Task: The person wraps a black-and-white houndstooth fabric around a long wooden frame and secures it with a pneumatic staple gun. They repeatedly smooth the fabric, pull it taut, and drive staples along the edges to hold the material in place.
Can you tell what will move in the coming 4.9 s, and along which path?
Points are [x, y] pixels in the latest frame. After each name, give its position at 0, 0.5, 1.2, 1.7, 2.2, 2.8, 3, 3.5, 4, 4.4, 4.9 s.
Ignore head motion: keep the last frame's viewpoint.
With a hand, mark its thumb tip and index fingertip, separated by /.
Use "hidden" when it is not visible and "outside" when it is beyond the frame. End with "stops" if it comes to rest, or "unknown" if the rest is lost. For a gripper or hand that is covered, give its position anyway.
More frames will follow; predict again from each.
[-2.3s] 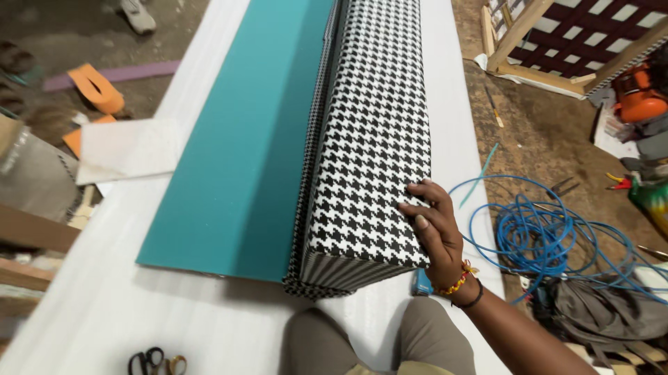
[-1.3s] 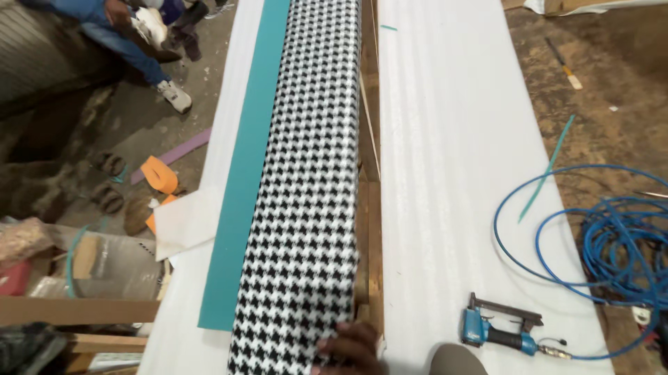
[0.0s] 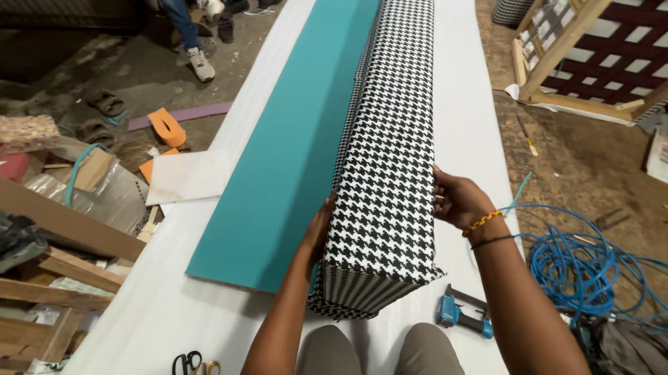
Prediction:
blue pneumatic staple gun: [464, 312] [464, 312] [464, 312] [464, 312] [464, 312] [464, 312] [464, 312] [464, 312] [460, 319] [456, 315] [436, 183]
black-and-white houndstooth fabric: [388, 151] [390, 154] [393, 155] [388, 161] [379, 153] [367, 156] [366, 166] [367, 158] [370, 169] [373, 171] [375, 173]
left hand: [327, 196]/[333, 191] [332, 199]/[343, 192] [318, 231]/[325, 239] [362, 131]/[362, 117] [360, 101]/[348, 91] [380, 114]/[369, 90] [407, 152]/[407, 124] [411, 156]/[410, 132] [401, 159]/[410, 134] [402, 160]/[409, 135] [400, 160]/[412, 124]
right hand: [432, 167]/[432, 179] [442, 139]/[431, 157] [439, 152]/[422, 163] [432, 157]/[410, 161] [431, 154]/[414, 164] [411, 160]/[393, 174] [413, 164]/[391, 170] [400, 157]/[384, 171] [457, 335]/[467, 323] [456, 327]/[457, 320] [424, 203]/[421, 197]

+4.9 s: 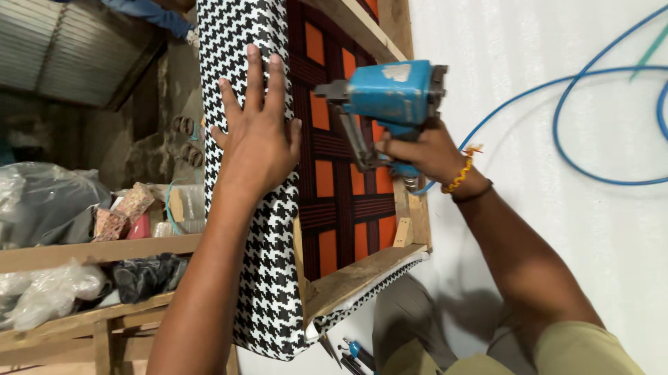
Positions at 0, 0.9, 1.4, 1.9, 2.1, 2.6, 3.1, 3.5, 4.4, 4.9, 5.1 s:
blue pneumatic staple gun: [386, 106] [362, 126] [362, 139] [556, 191] [624, 234] [634, 271] stops
black-and-white houndstooth fabric: [254, 177] [256, 167] [255, 161] [259, 164] [271, 162] [291, 150] [292, 138] [302, 118] [297, 123] [299, 118] [293, 119]
left hand: [295, 123]/[277, 58] [305, 141]/[282, 57] [308, 151]/[281, 56] [323, 140]/[286, 51] [321, 127]/[293, 42] [340, 83]/[294, 21] [333, 47]/outside [319, 41]/outside [217, 169]/[231, 129] [202, 146]/[172, 109] [159, 117]/[148, 90]
right hand: [383, 145]/[384, 130] [365, 160]/[365, 150] [365, 169]/[361, 149] [567, 215]/[558, 194] [621, 249]/[616, 231] [367, 158]/[366, 157] [339, 126]/[335, 137] [366, 88]/[374, 118] [379, 94]/[370, 106] [356, 110]/[348, 127] [353, 114]/[347, 133]

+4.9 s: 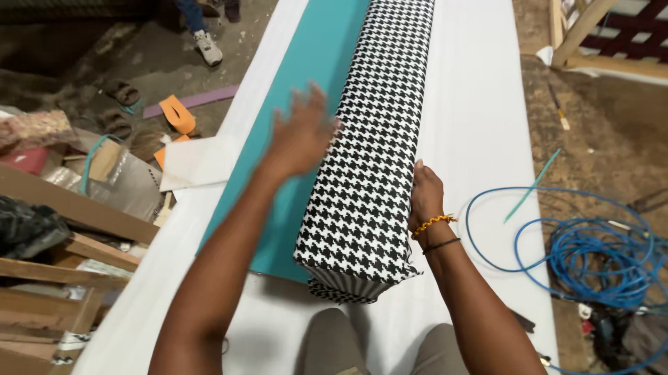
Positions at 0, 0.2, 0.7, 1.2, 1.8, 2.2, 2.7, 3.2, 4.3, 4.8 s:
blue pneumatic staple gun: [524, 327] [524, 327] [524, 327] [524, 327] [524, 327] [524, 327] [492, 325] [481, 247] [433, 207] [436, 212]
black-and-white houndstooth fabric: [374, 146] [370, 144] [361, 152] [353, 153] [356, 139] [367, 143] [364, 158] [361, 164] [363, 155] [365, 152]
left hand: [340, 121]/[316, 85] [314, 84]/[294, 62] [356, 127]/[334, 103] [402, 178]/[395, 146] [367, 135]/[365, 108] [384, 180]/[392, 147] [384, 185]/[394, 150] [383, 188]/[394, 153] [375, 203]/[393, 138] [376, 205]/[393, 137]
right hand: [421, 160]/[406, 168] [417, 161]/[404, 171] [402, 167]/[387, 175] [392, 169]/[377, 169] [380, 166]/[366, 183] [391, 197]/[386, 199] [485, 343]/[492, 335] [461, 272]/[458, 263] [392, 236]/[388, 232] [396, 241]/[394, 235]

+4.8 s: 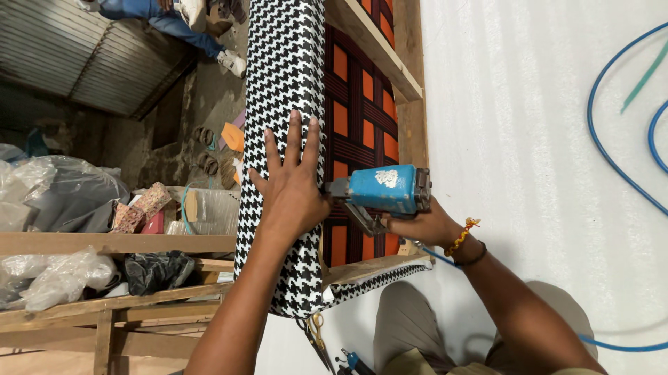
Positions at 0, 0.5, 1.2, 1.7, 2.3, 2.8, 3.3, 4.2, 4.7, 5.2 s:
blue pneumatic staple gun: [381, 196] [538, 211] [602, 279] stops
black-and-white houndstooth fabric: [285, 156] [285, 158] [288, 168] [276, 183] [281, 188] [279, 186] [286, 190] [326, 140] [296, 166] [291, 170]
left hand: [329, 201]/[314, 120] [339, 195]/[317, 119] [361, 150]/[321, 100] [344, 290]/[313, 255] [346, 277]/[327, 249] [348, 283]/[340, 257] [345, 295]/[348, 277] [321, 217]/[339, 204] [275, 230]/[269, 196] [360, 268]/[330, 206]
right hand: [385, 223]/[384, 215] [543, 233]/[540, 215] [435, 223]/[434, 220] [364, 279]/[360, 245] [364, 261]/[370, 262] [365, 266]/[370, 269] [365, 275]/[382, 272] [376, 266]/[378, 252] [377, 267]/[380, 260] [379, 278]/[381, 265]

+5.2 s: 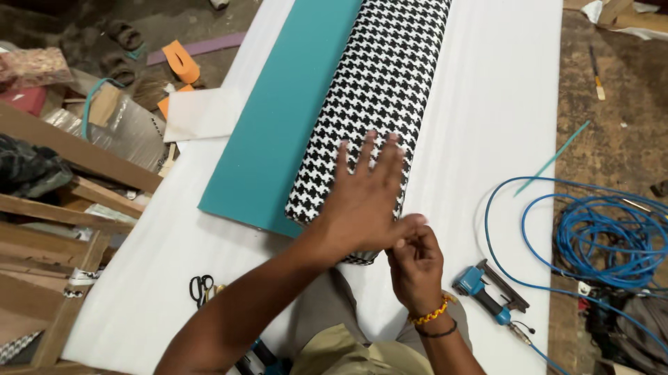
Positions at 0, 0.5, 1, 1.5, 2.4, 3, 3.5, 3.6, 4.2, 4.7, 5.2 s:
blue pneumatic staple gun: [488, 292] [488, 292] [488, 292] [488, 292] [483, 293] [470, 253] [434, 266] [430, 264] [422, 259] [441, 247] [481, 290]
black-and-white houndstooth fabric: [371, 120] [382, 103] [374, 133] [357, 147] [362, 143] [359, 147] [363, 132] [362, 131] [362, 117] [365, 117] [376, 103]
left hand: [422, 223]/[398, 166] [289, 165]/[288, 132] [378, 182]/[356, 138] [396, 227]/[385, 174] [366, 234]/[364, 196] [368, 232]/[365, 195] [368, 230]/[370, 191] [369, 230]/[370, 191] [368, 229]/[368, 187] [370, 223]/[366, 185] [313, 193]/[291, 155]
right hand: [397, 244]/[402, 234] [412, 227]/[417, 218] [406, 231]/[409, 222] [393, 227]/[396, 220] [460, 295]/[478, 298] [464, 277]/[467, 262] [433, 281]/[425, 242] [433, 279]/[423, 242] [423, 268]/[419, 239] [442, 257]/[446, 234] [478, 278]/[486, 272]

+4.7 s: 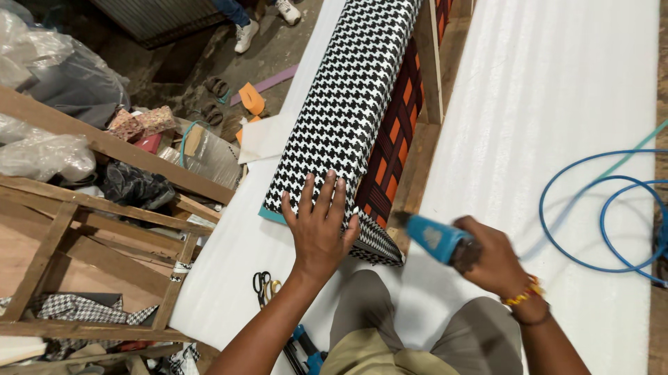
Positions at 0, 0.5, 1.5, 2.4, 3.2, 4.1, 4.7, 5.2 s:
blue pneumatic staple gun: [440, 241] [545, 302] [558, 327] [558, 327] [558, 327] [558, 327] [558, 327] [547, 327]
black-and-white houndstooth fabric: [339, 120] [349, 105] [348, 112] [382, 123] [365, 121] [347, 113] [338, 119] [348, 121]
left hand: [355, 216]/[341, 179] [297, 190]/[285, 160] [277, 142]/[316, 119] [289, 104]/[310, 83] [319, 96]/[314, 78] [323, 107]/[315, 76] [354, 182]/[357, 136] [349, 192]/[360, 144]
right hand: [448, 252]/[453, 228] [540, 288]/[553, 281] [415, 136]/[394, 148] [433, 141]/[418, 148] [414, 146]/[396, 150] [384, 145]/[368, 162] [373, 168]/[361, 178] [537, 348]/[556, 356]

